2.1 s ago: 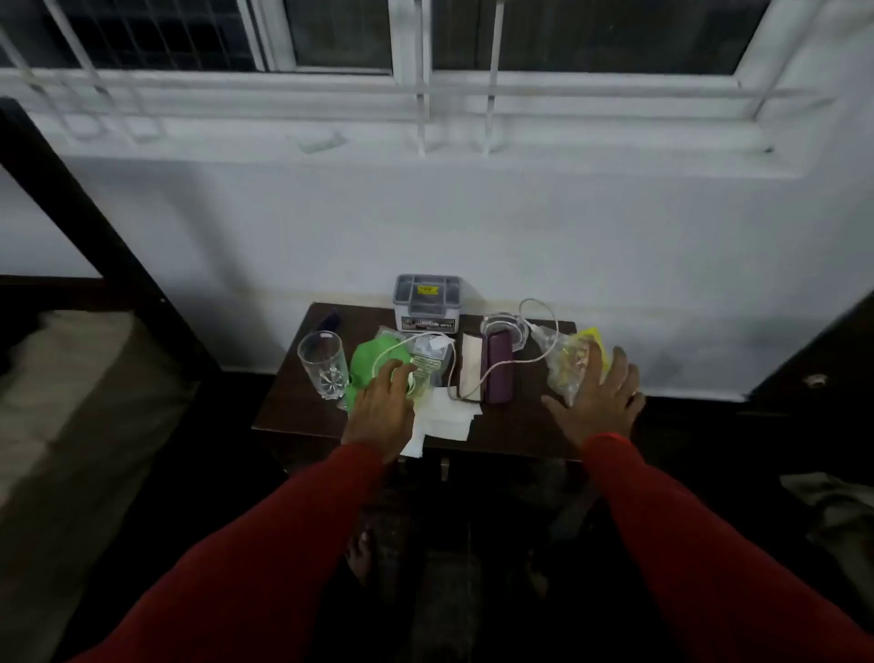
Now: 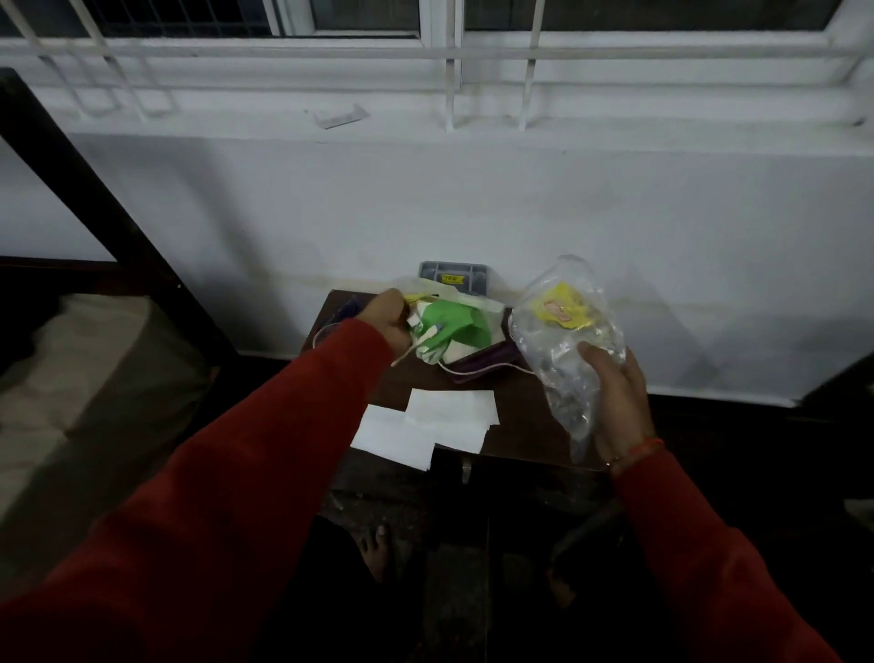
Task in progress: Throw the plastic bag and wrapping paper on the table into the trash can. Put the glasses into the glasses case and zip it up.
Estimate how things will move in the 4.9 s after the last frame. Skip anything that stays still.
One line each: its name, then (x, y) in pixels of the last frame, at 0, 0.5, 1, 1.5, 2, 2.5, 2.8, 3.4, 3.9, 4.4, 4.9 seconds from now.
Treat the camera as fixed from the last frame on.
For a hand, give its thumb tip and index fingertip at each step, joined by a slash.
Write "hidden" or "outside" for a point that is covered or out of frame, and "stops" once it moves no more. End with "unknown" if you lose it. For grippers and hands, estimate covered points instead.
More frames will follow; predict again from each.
clear plastic bag with yellow label: (567, 342) (525, 306) (614, 312) (831, 496) (686, 579) (671, 583) (671, 558) (671, 558) hidden hidden hidden
green and yellow plastic wrapper: hidden (451, 335) (529, 323) (734, 513) hidden hidden hidden hidden hidden hidden hidden
white paper tissue: (453, 416) (453, 416) (453, 416) (453, 416) (453, 416) (453, 416) (453, 416) (453, 416) (453, 416) (453, 416) (443, 400)
right hand: (581, 347)/(584, 331) (538, 325)/(518, 313) (589, 351)/(584, 332) (831, 538)/(829, 507) (705, 591)/(707, 599) (681, 568)/(725, 597) (736, 570)/(734, 560) (586, 374)/(580, 358) (490, 376)/(479, 354) (466, 378)/(459, 372) (482, 392)/(475, 377)

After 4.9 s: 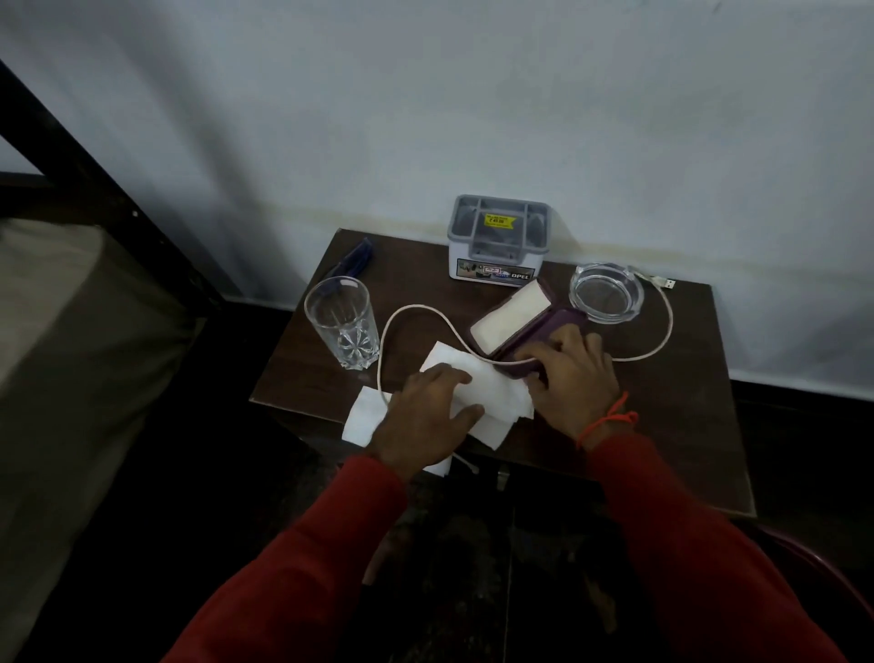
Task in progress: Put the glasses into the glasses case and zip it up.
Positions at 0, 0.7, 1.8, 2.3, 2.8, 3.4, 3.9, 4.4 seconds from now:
purple glasses case: (526, 328) (523, 321) (517, 327) (505, 326) (484, 365) (490, 355) (495, 346) (522, 361)
blue folded glasses: (351, 261) (351, 261) (351, 261) (351, 261) (351, 261) (334, 269) (504, 194) (560, 344)
white data cable: (492, 361) (504, 340) (536, 288) (419, 335) stops
white paper tissue: (481, 391) (469, 378) (430, 379) stops
left hand: (478, 406)/(468, 375) (526, 381)/(517, 348) (458, 281)/(474, 278) (461, 287)/(460, 265) (440, 346)/(462, 337) (430, 321)/(448, 321) (455, 313)/(481, 312) (483, 321)/(537, 323)
right hand: (533, 381)/(523, 360) (557, 329)/(555, 320) (583, 283)/(557, 280) (528, 298)/(505, 295) (534, 226)/(515, 227) (346, 272)/(333, 256) (496, 204)/(491, 181) (551, 349)/(550, 345)

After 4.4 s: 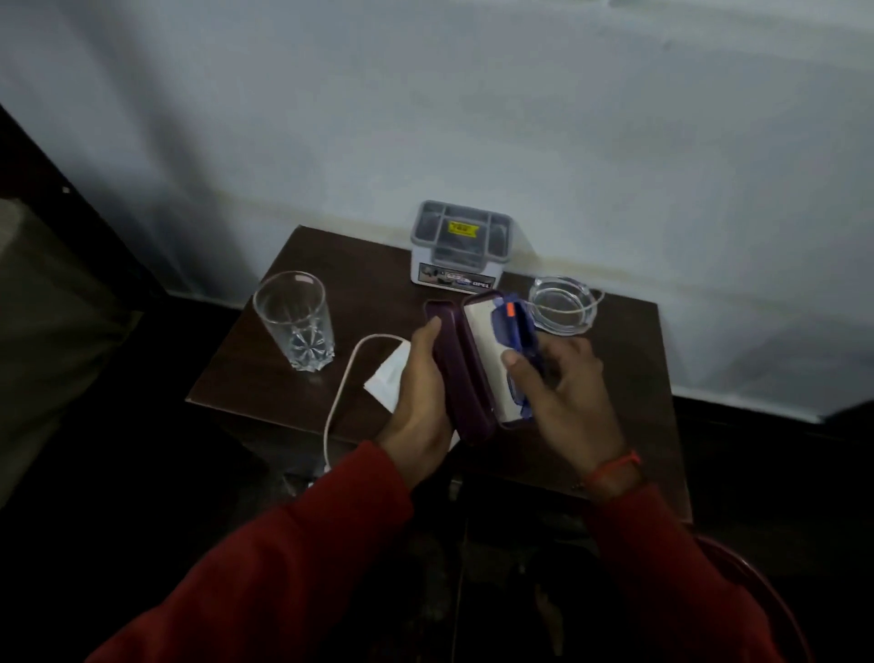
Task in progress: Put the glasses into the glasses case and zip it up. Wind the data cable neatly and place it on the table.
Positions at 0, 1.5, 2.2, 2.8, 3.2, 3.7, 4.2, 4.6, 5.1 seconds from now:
purple glasses case: (478, 364) (485, 365) (456, 365) (436, 328) (418, 298) stops
white data cable: (382, 336) (382, 336) (382, 336) (382, 336) (382, 336) (382, 336) (350, 365) (541, 218) outside
left hand: (441, 323)/(495, 327) (441, 326)/(491, 326) (468, 328)/(461, 328) (389, 314)/(407, 316) (368, 312)/(392, 310) (390, 300)/(418, 303) (391, 271)/(402, 256) (444, 318)/(438, 340) unknown
right hand: (507, 353)/(506, 349) (517, 341)/(522, 333) (460, 384)/(474, 347) (489, 332)/(498, 322) (451, 279)/(453, 277) (418, 322)/(413, 312) (414, 318)/(399, 297) (688, 108)/(671, 118) outside

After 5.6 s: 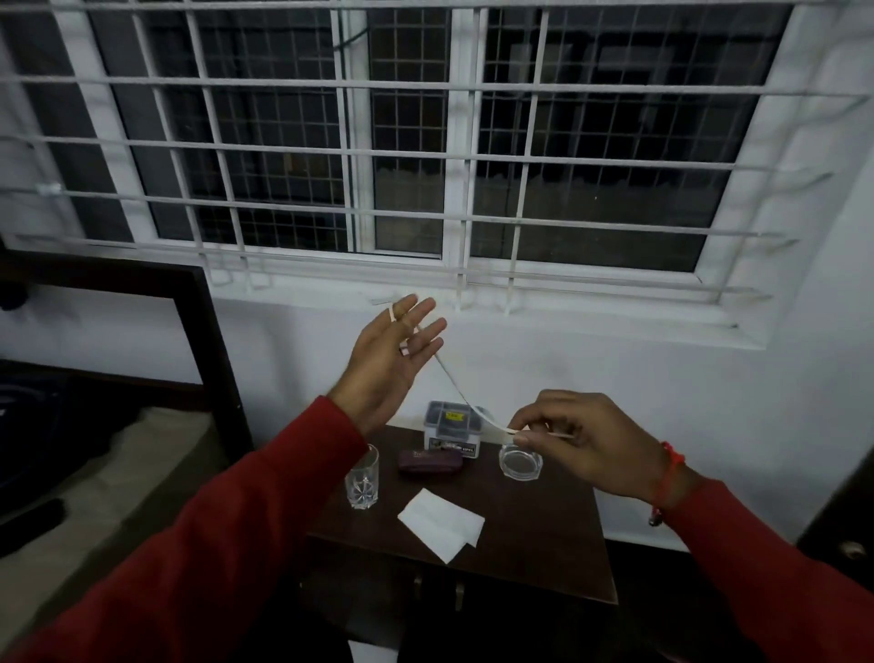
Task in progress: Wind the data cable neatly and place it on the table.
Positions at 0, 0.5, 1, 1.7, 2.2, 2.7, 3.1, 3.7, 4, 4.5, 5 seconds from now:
white data cable: (464, 396) (535, 385) (501, 387) (548, 392) (555, 450) (515, 369) (558, 419) (523, 406) (553, 437) (574, 453) (585, 468)
left hand: (414, 318)/(419, 301) (505, 415)/(566, 419) (490, 348)/(509, 320) (515, 337)/(549, 344) (540, 399)/(555, 446) (504, 353)/(518, 356) (527, 355)/(559, 403) (484, 349)/(500, 384) (516, 377)/(519, 430) (534, 400)/(529, 433) (545, 453)/(565, 443)
right hand: (517, 435)/(512, 430) (555, 335)/(541, 334) (484, 453)/(467, 445) (546, 380)/(530, 393) (552, 398)/(556, 390) (502, 453)/(489, 454) (554, 394)/(536, 402) (502, 445)/(511, 428) (521, 443)/(557, 417) (523, 432)/(534, 415) (558, 443)/(535, 436)

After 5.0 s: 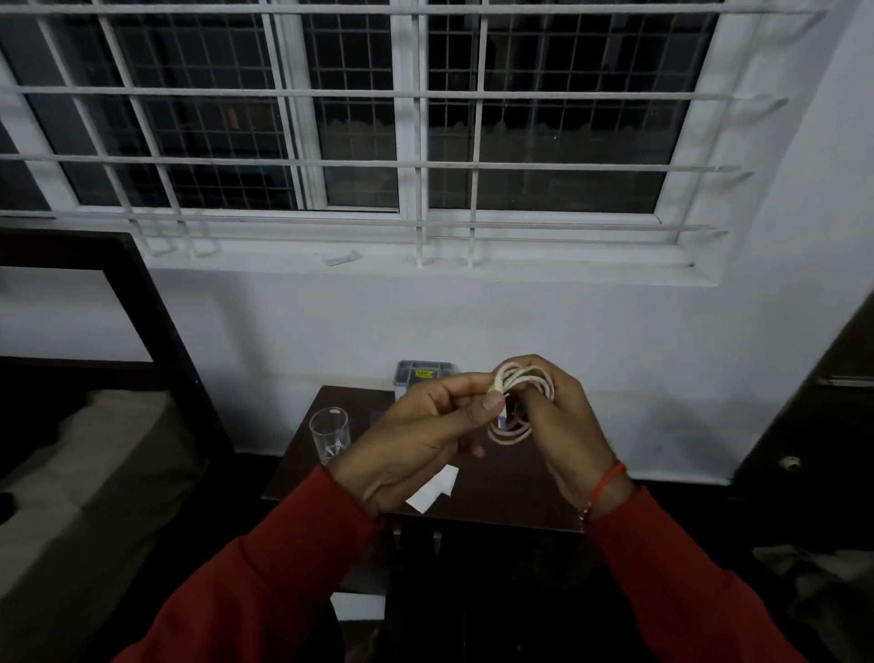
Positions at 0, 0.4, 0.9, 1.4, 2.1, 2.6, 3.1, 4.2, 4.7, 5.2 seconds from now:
white data cable: (520, 402) (489, 401) (445, 391) (371, 360) (372, 396) (356, 401) (360, 409) (373, 367) (444, 442) (464, 445)
left hand: (501, 397)/(521, 386) (474, 388)/(477, 361) (424, 381)/(436, 351) (358, 355)/(365, 346) (372, 391)/(370, 384) (353, 386)/(357, 386) (359, 407)/(365, 403) (372, 370)/(372, 361) (436, 443)/(438, 432) (448, 436)/(452, 429)
right hand: (516, 387)/(492, 381) (489, 398)/(476, 373) (490, 401)/(474, 397) (434, 482)/(430, 488) (436, 482)/(432, 481) (439, 470)/(432, 471) (446, 465)/(438, 465) (443, 457)/(436, 455) (455, 433)/(445, 432) (473, 435)/(468, 430)

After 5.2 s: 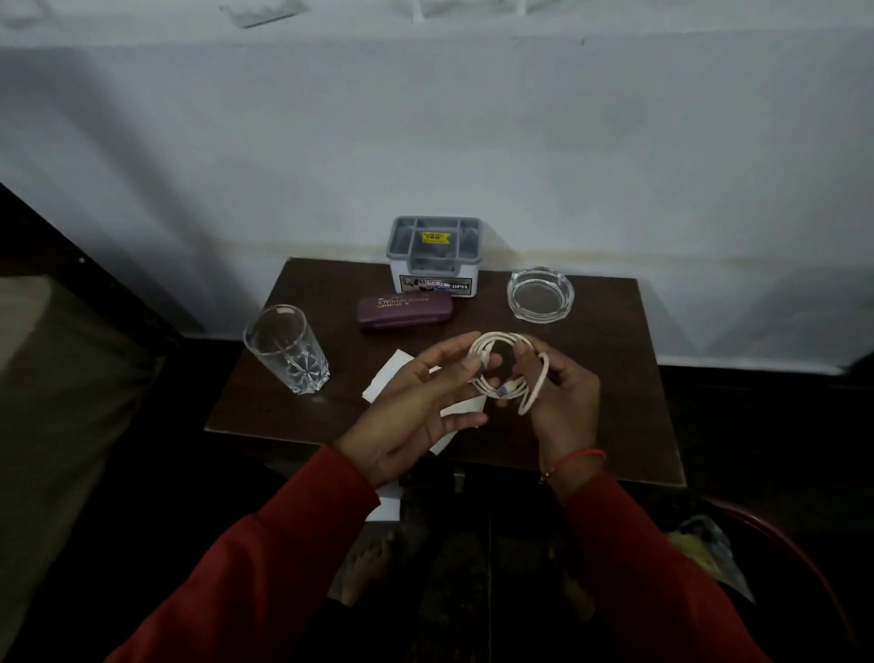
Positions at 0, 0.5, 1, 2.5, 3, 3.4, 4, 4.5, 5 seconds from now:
white data cable: (505, 368) (494, 369) (479, 371) (508, 412) (496, 391) (482, 380) (493, 383) (496, 382) (484, 371)
left hand: (478, 360)/(485, 339) (467, 351)/(470, 352) (453, 354)/(466, 341) (499, 384)/(511, 350) (464, 334)/(504, 328) (449, 336)/(473, 336) (470, 347)/(495, 344) (473, 350)/(494, 339) (462, 341)/(473, 327)
right hand: (520, 348)/(511, 339) (523, 355)/(520, 349) (512, 340)/(496, 326) (537, 352)/(532, 354) (522, 349)/(502, 359) (500, 370)/(481, 369) (526, 360)/(515, 359) (526, 357)/(500, 366) (507, 364)/(492, 370)

